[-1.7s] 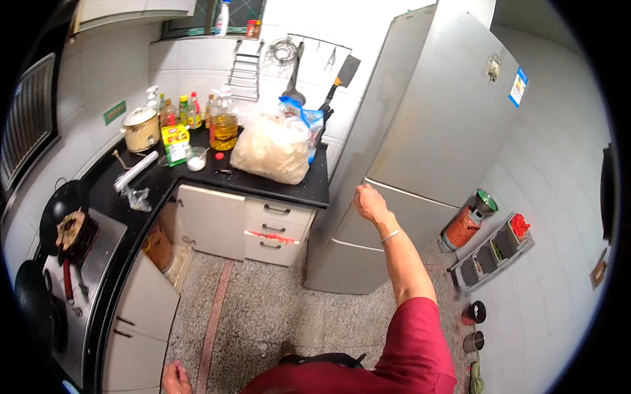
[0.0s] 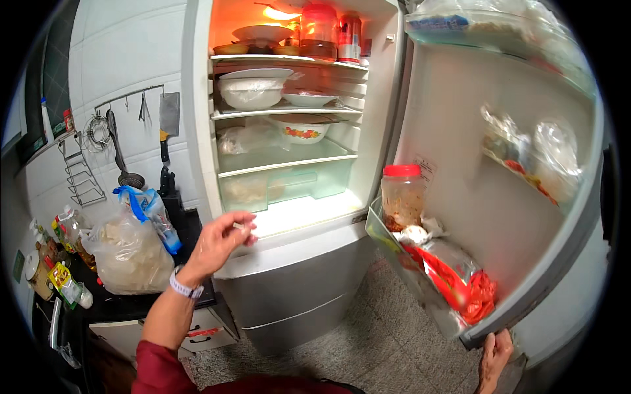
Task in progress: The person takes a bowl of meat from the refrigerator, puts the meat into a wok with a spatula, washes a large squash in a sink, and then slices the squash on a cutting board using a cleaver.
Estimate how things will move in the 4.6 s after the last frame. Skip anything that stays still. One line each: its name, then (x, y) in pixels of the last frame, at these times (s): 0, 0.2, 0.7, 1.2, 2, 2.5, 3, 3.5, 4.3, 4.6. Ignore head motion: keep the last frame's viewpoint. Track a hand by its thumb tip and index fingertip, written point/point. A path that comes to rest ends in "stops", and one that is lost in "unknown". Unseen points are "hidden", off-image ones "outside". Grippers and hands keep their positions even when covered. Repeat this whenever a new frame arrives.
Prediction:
grey upper refrigerator door: (498, 167) (497, 171) (500, 151) stops
blue-patterned plate with red meat: (256, 74) (256, 74) (256, 74) (256, 74) (254, 71) (255, 64) (263, 71) (272, 149) (258, 147) (258, 146)
left hand: (249, 232)/(253, 222) (271, 196)/(275, 187) (247, 232)/(255, 222) (187, 254)/(194, 246) (183, 262)/(188, 256) (188, 258)/(194, 251) (200, 255)/(206, 248) (208, 263)/(215, 256) (194, 272)/(200, 266) (194, 270)/(199, 266)
right hand: (492, 334)/(491, 336) (476, 340)/(479, 334) (334, 168)/(337, 146) (282, 83)/(283, 68) (286, 71)/(281, 64) (289, 67)/(286, 58) (324, 88)/(317, 74) (337, 178)/(322, 163) (278, 167)/(275, 160) (277, 132)/(282, 116)

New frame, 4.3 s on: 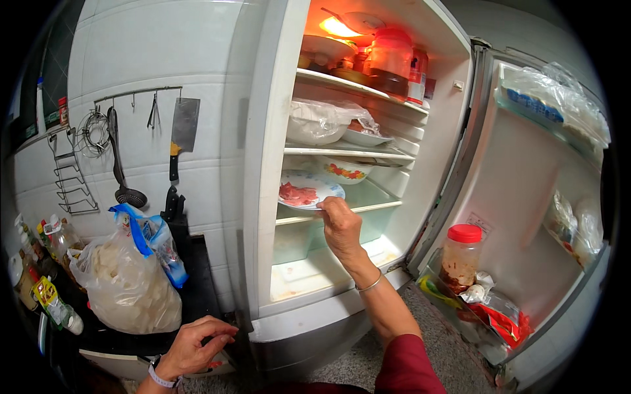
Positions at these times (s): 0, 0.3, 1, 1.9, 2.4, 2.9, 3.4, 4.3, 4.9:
grey upper refrigerator door: (532, 202) (532, 202) (532, 202) (532, 202) (508, 214) (502, 231) (428, 238) hidden hidden
white bowl: (317, 123) (317, 123) (320, 123) (377, 348) outside outside hidden hidden hidden
clear plastic wrap: (326, 115) (326, 115) (323, 114) (399, 368) outside outside hidden hidden hidden
marinated raw meat pieces: hidden hidden hidden (362, 342) outside outside hidden hidden hidden
left hand: (228, 339)/(234, 332) (226, 337)/(233, 331) (218, 345)/(225, 340) (323, 361)/(338, 328) outside outside unknown
right hand: (323, 213)/(323, 206) (336, 177)/(346, 159) (321, 136)/(340, 120) (399, 370)/(411, 363) (462, 333)/(459, 327) (471, 339)/(469, 327) (395, 363)/(389, 353) unknown

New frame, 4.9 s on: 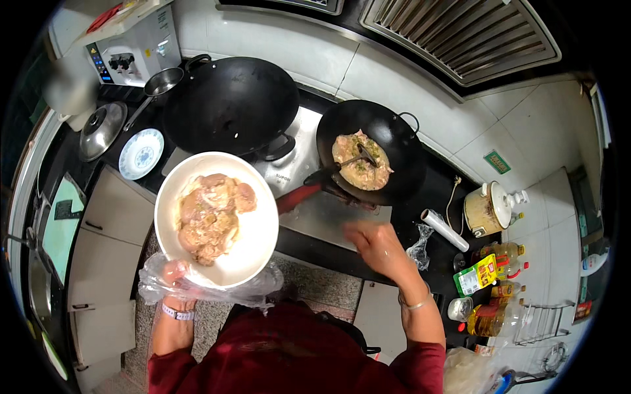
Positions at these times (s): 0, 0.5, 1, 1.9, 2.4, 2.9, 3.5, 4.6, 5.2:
white bowl: (217, 220) (216, 204) (280, 197) (317, 193) (322, 195) (327, 181) (337, 172) (351, 185) (348, 190)
clear plastic wrap: (209, 286) (199, 261) (242, 255) (286, 252) (294, 251) (301, 238) (316, 228) (319, 232) (314, 235)
metal spatula with black handle: (342, 165) (352, 163) (432, 151) (405, 217) (401, 215) (380, 223) (388, 214) (425, 203) (436, 187)
marinated raw meat pieces: (212, 215) (213, 205) (268, 195) (296, 187) (302, 189) (302, 178) (330, 164) (369, 158) (388, 143)
left hand: (193, 258)/(184, 230) (184, 237)/(182, 214) (242, 242)/(234, 212) (304, 238)/(273, 188) (310, 235)/(276, 182) (314, 227)/(286, 176) (311, 209)/(307, 194) (322, 216)/(324, 201) (312, 225)/(315, 211)
right hand: (351, 242)/(342, 229) (337, 184)/(326, 170) (471, 158)/(467, 153) (490, 208)/(474, 209) (456, 215)/(447, 213) (406, 263)/(403, 255) (423, 244)/(414, 240) (477, 234)/(467, 225) (490, 220)/(480, 213)

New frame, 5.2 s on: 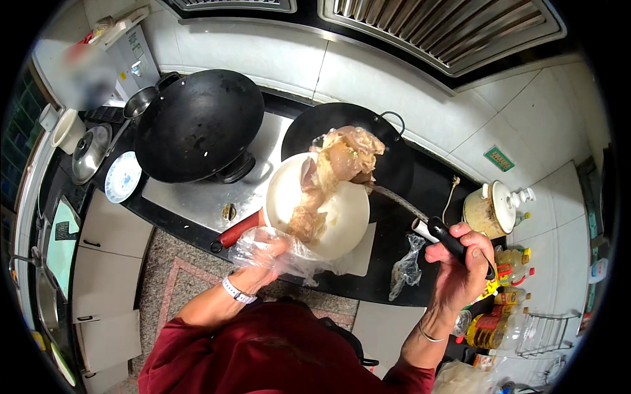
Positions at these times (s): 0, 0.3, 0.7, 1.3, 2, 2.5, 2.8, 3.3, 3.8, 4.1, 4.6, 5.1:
white bowl: (317, 207) (314, 211) (311, 215) (301, 206) (300, 206) (215, 220) (191, 227) (183, 223) (177, 215) (174, 215) stops
clear plastic wrap: (281, 256) (278, 261) (275, 264) (274, 257) (273, 255) (212, 276) (197, 281) (188, 274) (181, 266) (178, 266) (173, 264) (174, 262)
metal spatula with black handle: (409, 207) (414, 202) (410, 201) (407, 201) (401, 195) (411, 180) (406, 199) (369, 158) (361, 160) (365, 162) (385, 167) (377, 173)
marinated raw meat pieces: (345, 158) (362, 158) (363, 162) (357, 165) (359, 163) (335, 159) (335, 159) (331, 155) (330, 157) (331, 160) (328, 160) (333, 163)
left hand: (278, 246)/(282, 230) (272, 248)/(282, 230) (275, 251)/(279, 235) (264, 243)/(273, 227) (262, 241)/(271, 223) (172, 263)/(187, 254) (162, 267)/(172, 260) (156, 262)/(162, 261) (149, 251)/(156, 251) (147, 251)/(153, 253) (140, 247)/(151, 246) (142, 245)/(154, 242)
right hand: (477, 248)/(464, 238) (473, 236)/(462, 227) (464, 229)/(453, 221) (458, 220)/(446, 216) (434, 208)/(426, 204) (432, 188)/(427, 188) (432, 183)/(424, 186) (407, 153)/(396, 154) (394, 150)/(383, 155) (392, 147)/(383, 155) (415, 146)/(407, 155) (408, 153)/(401, 163)

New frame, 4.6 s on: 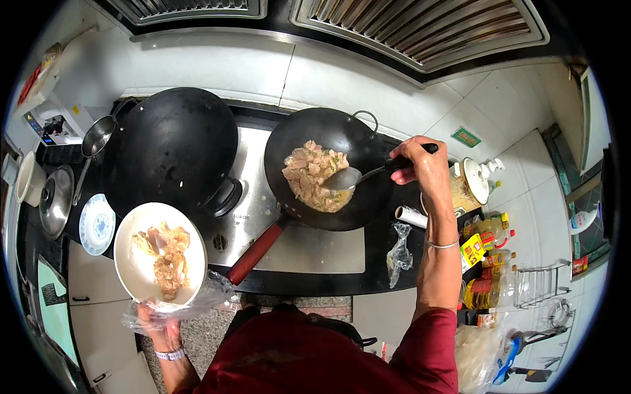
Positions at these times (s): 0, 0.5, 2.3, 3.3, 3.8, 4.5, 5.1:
white bowl: (161, 255) (161, 254) (310, 318) (379, 374) (376, 381) (369, 392) (370, 384)
clear plastic wrap: (177, 308) (178, 307) (282, 374) outside (390, 385) (371, 389) (384, 386)
metal spatula with black handle: (375, 172) (367, 180) (311, 187) stops
marinated raw meat pieces: (314, 171) (317, 173) (326, 178) stops
left hand: (139, 301)/(149, 296) (141, 298)/(151, 292) (267, 360)/(277, 344) (356, 390)/(368, 355) (356, 389)/(369, 357) (353, 393)/(362, 372) (353, 387)/(363, 367)
right hand: (401, 149)/(394, 158) (395, 156)/(388, 165) (308, 390)/(308, 387) (410, 389)/(407, 389) (416, 365)/(415, 362) (405, 366)/(395, 370) (418, 389)/(414, 391)

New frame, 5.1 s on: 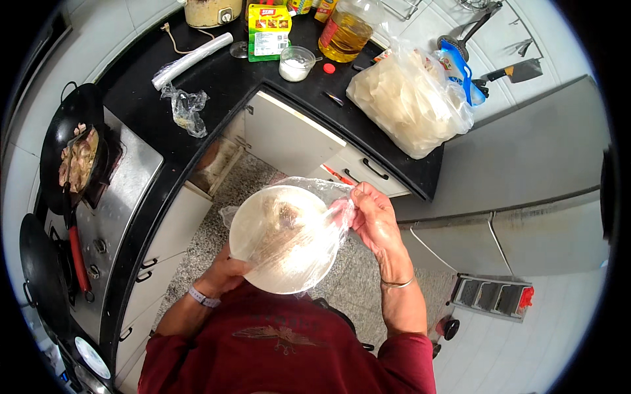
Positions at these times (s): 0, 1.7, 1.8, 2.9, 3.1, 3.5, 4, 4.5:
white bowl: (284, 239) (357, 261) (362, 264) (382, 286) (381, 288) (401, 272) (403, 273) (404, 280)
clear plastic wrap: (299, 229) (351, 252) (357, 255) (386, 282) (383, 285) (402, 271) (405, 272) (406, 280)
left hand: (251, 267)/(263, 228) (316, 196)/(315, 201) (321, 195)/(319, 201) (399, 241)/(396, 246) (386, 247)/(387, 249) (392, 260)/(384, 234) (394, 288)/(386, 260) (394, 291)/(386, 269)
right hand: (354, 191)/(350, 198) (393, 266)/(379, 256) (398, 270)/(381, 259) (412, 288)/(397, 273) (413, 287)/(398, 273) (421, 277)/(408, 264) (437, 281)/(413, 268) (463, 258)/(427, 244)

